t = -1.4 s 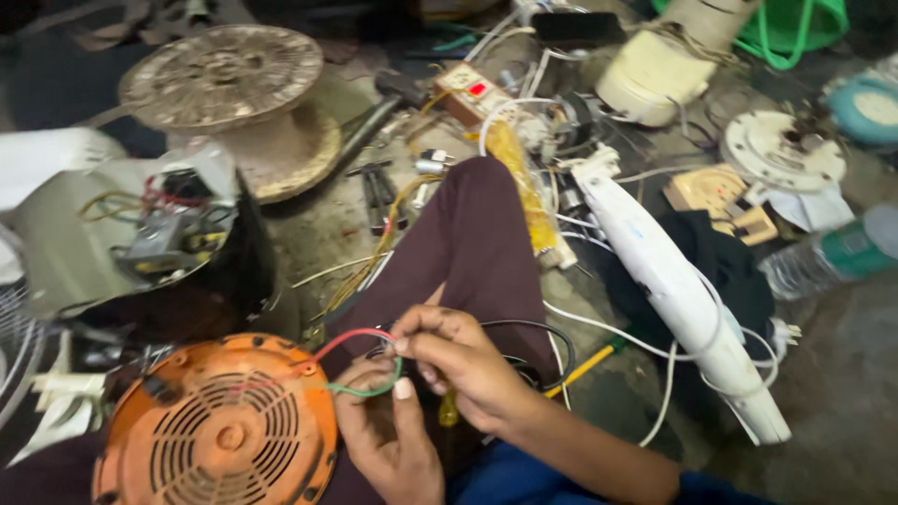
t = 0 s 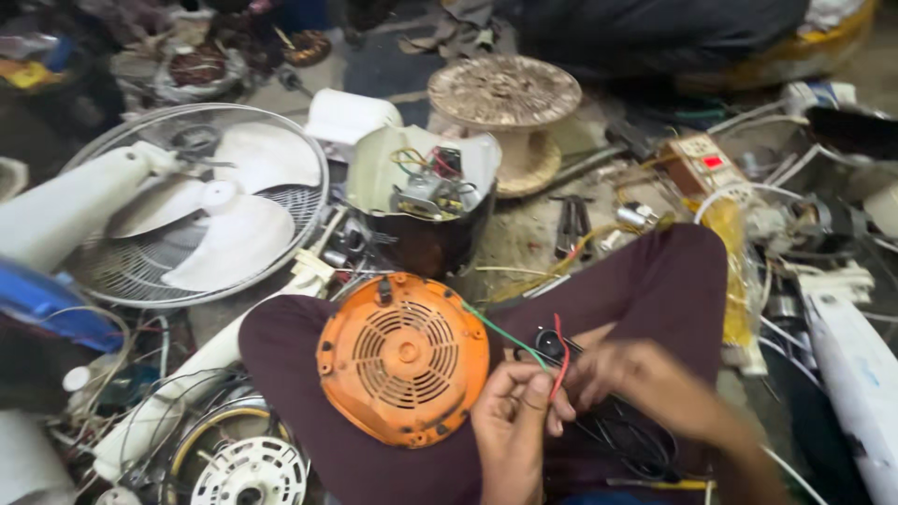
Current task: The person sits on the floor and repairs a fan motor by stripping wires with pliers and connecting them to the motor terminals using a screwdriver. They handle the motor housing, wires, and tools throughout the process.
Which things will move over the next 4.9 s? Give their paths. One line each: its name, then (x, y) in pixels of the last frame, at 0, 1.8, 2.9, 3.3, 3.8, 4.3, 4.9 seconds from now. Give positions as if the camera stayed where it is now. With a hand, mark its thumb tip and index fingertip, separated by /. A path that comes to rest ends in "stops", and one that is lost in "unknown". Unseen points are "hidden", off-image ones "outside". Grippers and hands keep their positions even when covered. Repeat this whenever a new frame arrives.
black power cord with red and green wires: (589, 407) (621, 355) (540, 332) (532, 321) (534, 324) (540, 326) (536, 319)
left hand: (545, 378)/(554, 379) (628, 382)/(624, 346) (476, 263)/(478, 257) (475, 253)/(479, 250) (474, 250)/(480, 248) (473, 251)/(480, 247) (472, 244)/(479, 245)

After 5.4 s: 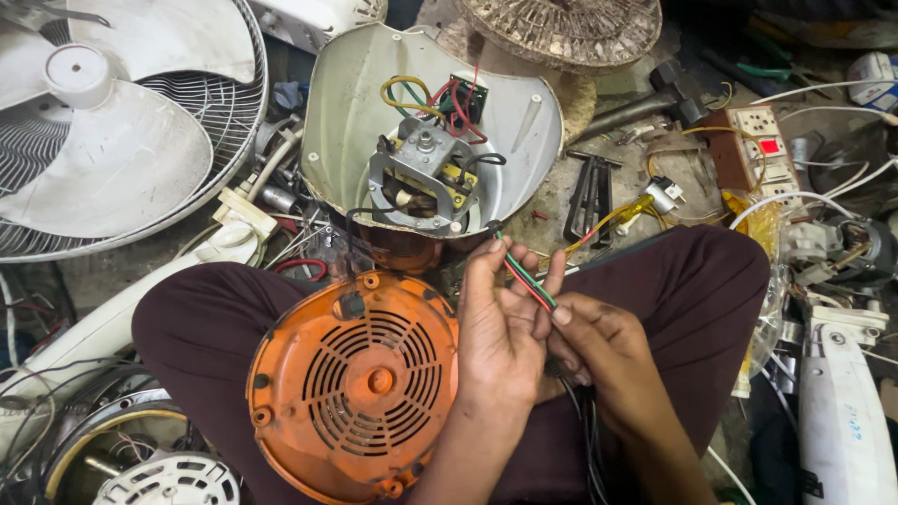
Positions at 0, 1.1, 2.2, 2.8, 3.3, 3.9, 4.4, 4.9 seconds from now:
black power cord with red and green wires: (572, 386) (575, 371) (614, 355) (580, 412) (523, 342) (526, 280) (526, 266) (520, 276)
left hand: (498, 247)/(503, 247) (501, 246)/(513, 233) (483, 258)/(482, 207) (461, 204)/(490, 191) (424, 143)/(432, 127) (389, 102)/(390, 91) (399, 102)/(398, 87) (471, 246)/(481, 220)
right hand: (561, 311)/(542, 333) (561, 276)/(557, 255) (512, 250)/(521, 237) (542, 287)/(539, 274) (513, 320)/(520, 278) (530, 303)/(532, 268) (534, 290)/(532, 256) (525, 297)/(528, 271)

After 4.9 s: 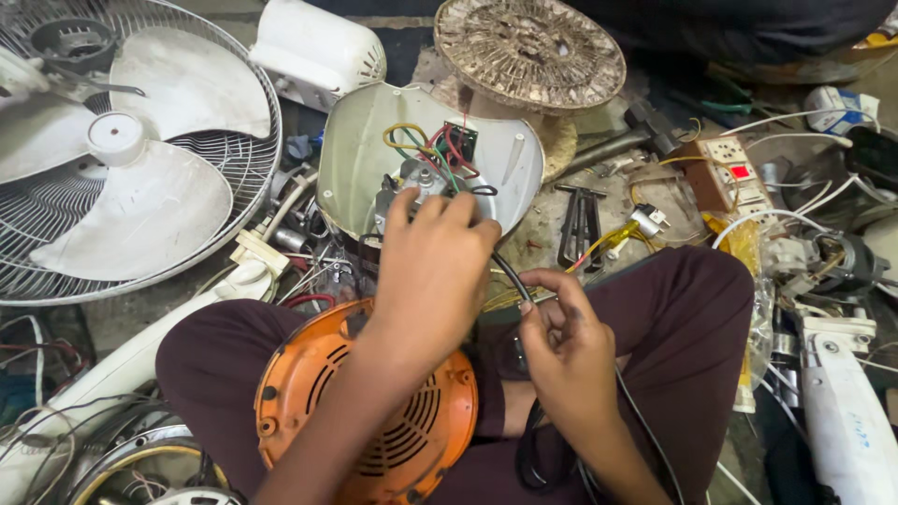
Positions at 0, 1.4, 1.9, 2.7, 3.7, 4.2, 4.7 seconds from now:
black power cord with red and green wires: (519, 286) (510, 293) (509, 289) (480, 266) (539, 339) (542, 353) (537, 350)
open motor housing with motor and wires: (431, 175) (435, 175) (434, 174) (434, 175) (393, 186) (397, 189) (408, 192)
left hand: (474, 261)/(482, 238) (475, 264)/(489, 249) (472, 263)/(481, 248) (429, 176)/(395, 129) (488, 277)/(461, 229) (492, 282)/(471, 256) (490, 296)/(474, 253)
right hand: (526, 307)/(527, 283) (518, 316)/(501, 328) (511, 320)/(499, 304) (483, 296)/(473, 296) (433, 173)/(419, 169) (424, 159)/(415, 159) (406, 94)/(400, 97)

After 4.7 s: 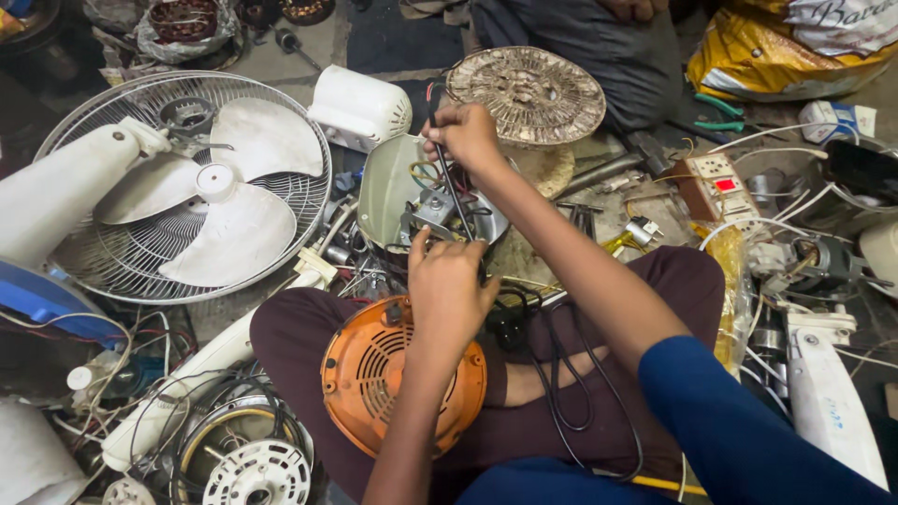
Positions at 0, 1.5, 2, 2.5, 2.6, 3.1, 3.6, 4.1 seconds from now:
black power cord with red and green wires: (547, 337) (467, 246) (496, 287) (502, 282) (511, 290) (509, 301) (548, 317) (611, 344)
open motor housing with motor and wires: (428, 203) (453, 210) stops
left hand: (494, 281)/(480, 247) (457, 194)/(471, 208) (460, 220)/(460, 208) (461, 215)/(464, 207) (462, 215)/(466, 208) (455, 215)/(464, 212) (451, 224)/(457, 219) (456, 235)/(470, 223)
right hand: (429, 130)/(424, 132) (490, 281)/(479, 261) (517, 213)/(529, 194) (603, 303)/(538, 289) (587, 328)/(510, 319) (526, 295)/(527, 263) (573, 323)/(554, 296) (816, 456)/(760, 438)

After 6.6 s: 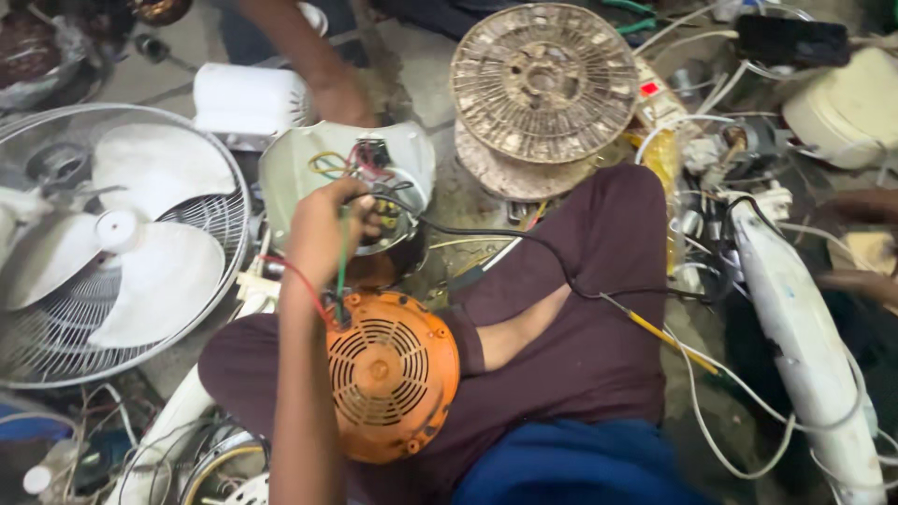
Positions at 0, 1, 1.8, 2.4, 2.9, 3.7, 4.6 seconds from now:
black power cord with red and green wires: (554, 252) (514, 260) (516, 262) (528, 265) (446, 253) stops
left hand: (368, 199)/(373, 196) (366, 213)/(370, 206) (392, 222)/(403, 210) (409, 230)/(416, 222) (405, 235)/(415, 227) (405, 241)/(414, 236) (289, 210)/(312, 198)

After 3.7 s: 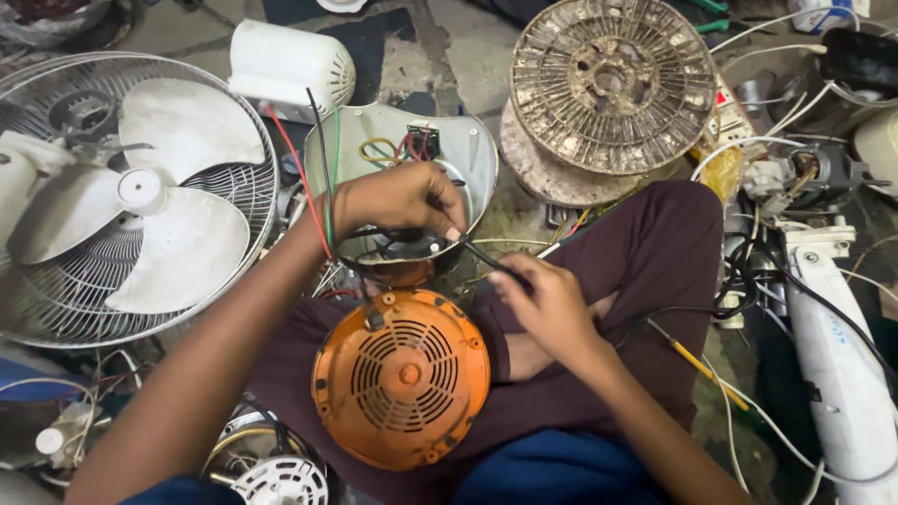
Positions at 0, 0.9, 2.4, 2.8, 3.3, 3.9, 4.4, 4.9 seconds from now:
black power cord with red and green wires: (498, 267) (494, 265) (480, 260) (500, 268) (503, 274) (509, 265) (516, 270) (515, 273)
open motor housing with motor and wires: (403, 189) (397, 197) (397, 197) (397, 197) (397, 197) (401, 196) (400, 197) (383, 181)
left hand: (451, 241)/(460, 235) (333, 197)/(356, 185) (389, 222)/(382, 210) (375, 210)/(394, 184) (370, 199)/(383, 182) (407, 246)/(408, 225) (411, 197)/(398, 196) (391, 190)/(395, 202)
right hand: (491, 274)/(495, 259) (508, 216)/(499, 201) (484, 164)/(493, 141) (443, 165)/(415, 156) (427, 179)/(409, 188) (420, 196)/(411, 173) (414, 212)/(393, 172) (414, 251)/(395, 192)

